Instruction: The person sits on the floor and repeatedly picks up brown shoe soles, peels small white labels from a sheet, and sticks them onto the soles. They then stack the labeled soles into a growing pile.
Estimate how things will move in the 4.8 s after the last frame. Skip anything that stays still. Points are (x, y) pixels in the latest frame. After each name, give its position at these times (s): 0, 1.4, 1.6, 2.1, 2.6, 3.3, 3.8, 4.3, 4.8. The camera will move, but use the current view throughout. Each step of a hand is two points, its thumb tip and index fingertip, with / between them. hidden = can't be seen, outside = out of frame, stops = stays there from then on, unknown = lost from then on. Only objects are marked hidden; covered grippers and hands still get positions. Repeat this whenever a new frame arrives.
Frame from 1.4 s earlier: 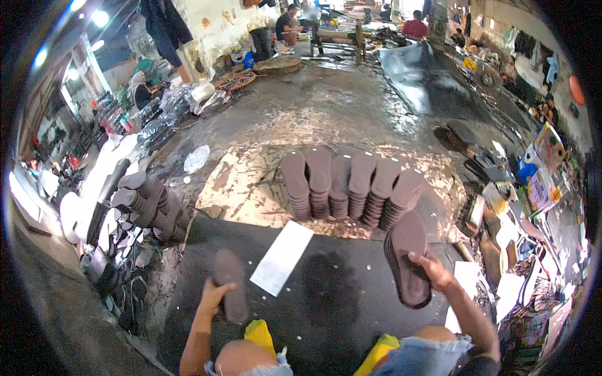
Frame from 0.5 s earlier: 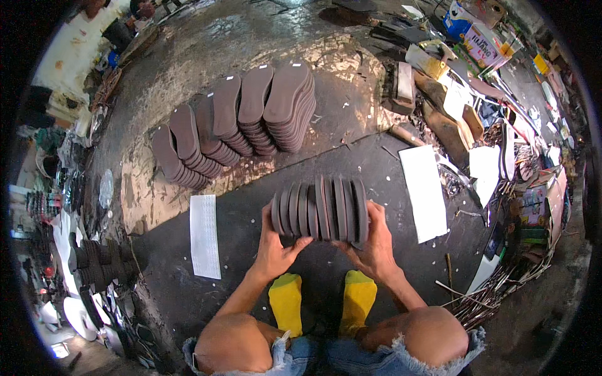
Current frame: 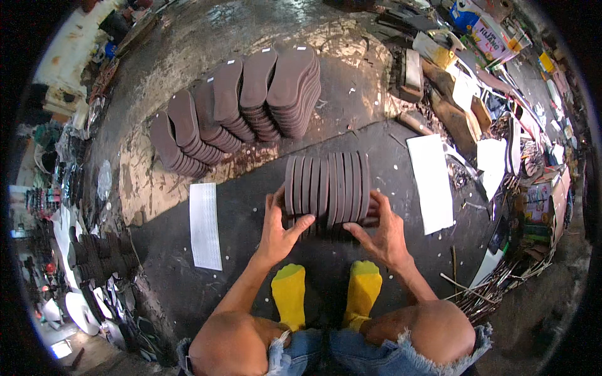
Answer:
stack of brown shoe soles: (327, 190) (314, 213) stops
long white label sheet: (205, 227) (200, 230) (191, 225) (317, 248) (321, 261) (342, 269) (228, 264) (237, 260) (253, 262)
small bunch of brown soles: hidden hidden hidden hidden hidden hidden (384, 138) (411, 137) (432, 136)
left hand: (312, 219)/(290, 188) (202, 225)/(182, 214) (201, 226)/(196, 212) (295, 218)/(286, 191) (311, 225)/(305, 207) (207, 208)/(211, 201) (145, 222)/(152, 210) (194, 219)/(195, 214) (184, 221)/(181, 222)
right hand: (349, 222)/(364, 193) (408, 189)/(412, 175) (405, 188)/(407, 174) (327, 224)/(327, 219) (318, 216)/(320, 201) (349, 230)/(353, 185) (393, 194)/(416, 154) (341, 235)/(331, 201) (439, 185)/(444, 160)

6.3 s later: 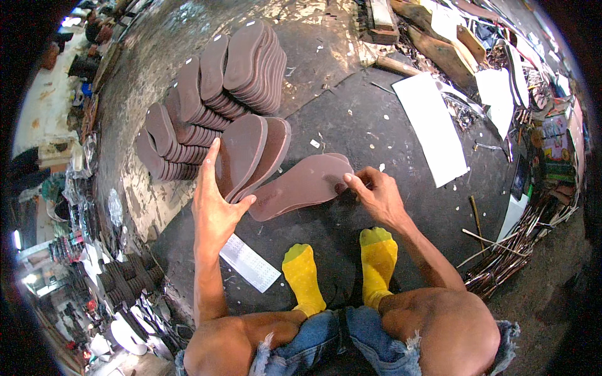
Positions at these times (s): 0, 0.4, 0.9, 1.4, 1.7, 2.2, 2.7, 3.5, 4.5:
small bunch of brown soles: (249, 158) (219, 166) (230, 165) (301, 171) (312, 175) hidden hidden hidden hidden
double bundle of brown soles: hidden hidden hidden hidden hidden hidden (108, 294) (110, 298) (157, 311)
left hand: (252, 200)/(217, 139) (231, 203)/(192, 153) (240, 205)/(198, 151) (282, 207)/(272, 142) (305, 217)/(290, 152) (212, 271)/(198, 266) (194, 315)/(191, 313) (127, 306)/(135, 300) (184, 307)/(188, 303)
right hand: (350, 182)/(359, 182) (355, 226)/(359, 228) (357, 224)/(361, 228) (367, 170)/(376, 180) (376, 180)/(380, 184) (418, 120)/(415, 120) (238, 93)/(226, 85) (131, 280)/(132, 268) (178, 290)/(176, 263)

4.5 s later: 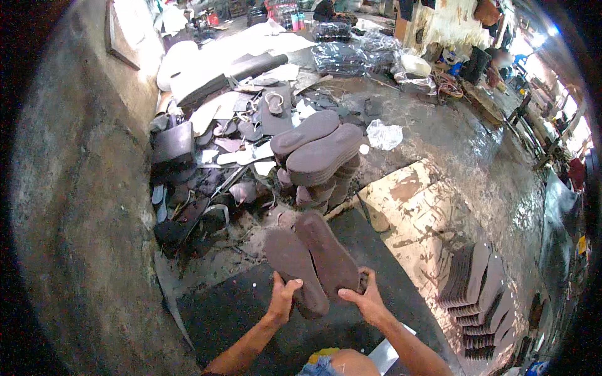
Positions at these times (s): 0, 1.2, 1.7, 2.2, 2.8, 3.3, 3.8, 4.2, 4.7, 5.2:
long white label sheet: (389, 350) (452, 362) (392, 342) outside outside (485, 374) outside (487, 369) (478, 371) (478, 356)
double bundle of brown soles: (313, 263) (391, 361) stops
left hand: (298, 280)/(286, 263) (445, 348)/(451, 331) (411, 315)/(416, 297) outside (374, 327)/(372, 298) (483, 363)/(485, 354) outside outside outside outside
right hand: (339, 292)/(358, 270) outside outside outside outside outside outside outside outside outside

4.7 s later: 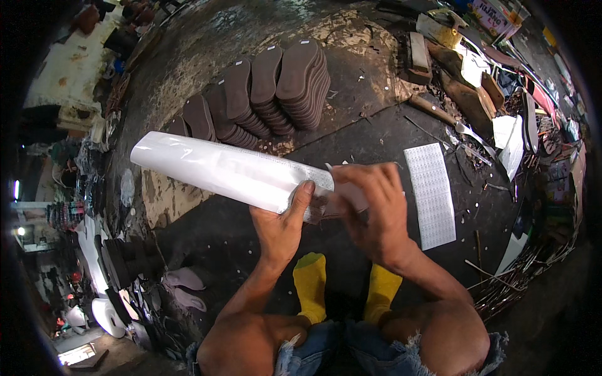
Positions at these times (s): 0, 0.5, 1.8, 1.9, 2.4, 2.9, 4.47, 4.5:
long white label sheet: (233, 175) (230, 162) (228, 213) stops
curled white label sheet: (512, 250) (512, 250) (512, 250) (512, 250) (515, 242) (507, 240) (299, 172) (299, 171)
left hand: (310, 184)/(302, 176) (305, 188)/(293, 179) (309, 227)/(310, 203) (297, 207)/(299, 183) (262, 170)/(260, 156) (243, 170)/(241, 156) (329, 184)/(315, 166) (330, 184)/(317, 167)
right hand: (337, 199)/(337, 177) (324, 206)/(322, 176) (379, 178)/(392, 164) (394, 172)/(410, 162) (504, 244)/(510, 244) (500, 246)/(501, 242) (353, 200)/(353, 181) (352, 201)/(352, 181)

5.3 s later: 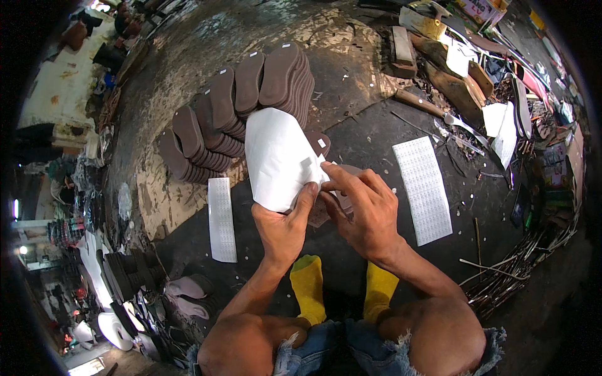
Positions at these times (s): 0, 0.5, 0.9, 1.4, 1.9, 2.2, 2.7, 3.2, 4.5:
curled white label sheet: (282, 160) (290, 170) (286, 169) (284, 189) (288, 188) (289, 186) (298, 175) (290, 175) (234, 234)
left hand: (313, 186)/(305, 174) (307, 192)/(301, 180) (307, 194)/(295, 175) (313, 195)/(305, 180) (310, 194)/(299, 181) (305, 196)/(292, 178) (307, 198)/(287, 174) (310, 200)/(301, 182) (239, 226)/(224, 207)
right hand: (327, 198)/(326, 167) (339, 193)/(349, 157) (331, 202)/(346, 148) (327, 203)/(343, 153) (326, 205)/(330, 168) (323, 209)/(315, 170) (316, 211)/(309, 174) (320, 210)/(311, 178) (365, 176)/(370, 176)

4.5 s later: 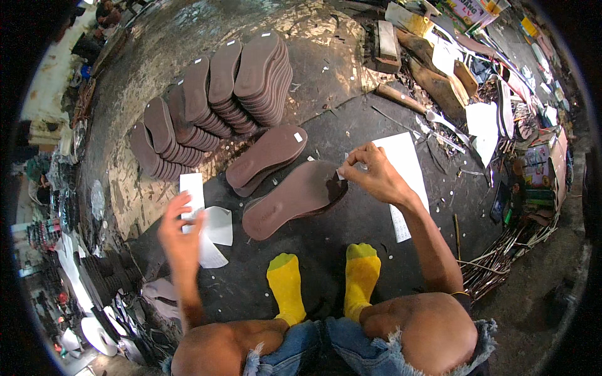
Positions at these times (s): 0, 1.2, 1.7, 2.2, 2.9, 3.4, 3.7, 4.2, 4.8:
long white label sheet: (198, 218) (198, 218) (198, 218) (198, 218) (198, 218) (198, 218) (198, 218) (198, 216) (212, 233)
curled white label sheet: (214, 233) (214, 233) (214, 233) (214, 233) (214, 233) (214, 233) (214, 233) (193, 213) (214, 244)
left hand: (213, 225)/(196, 205) (261, 186)/(255, 162) (255, 177)/(250, 151) (286, 216)/(288, 189) (190, 214)/(172, 208) (210, 236)/(187, 221) (214, 222)/(193, 218) (206, 212)/(195, 207) (212, 221)/(201, 215)
right hand: (344, 172)/(349, 172) (345, 185)/(346, 167) (342, 167)/(343, 148) (348, 156)/(348, 122) (403, 180)/(423, 159) (401, 186)/(422, 161) (401, 187)/(421, 163) (402, 188)/(421, 164) (393, 191)/(423, 167)

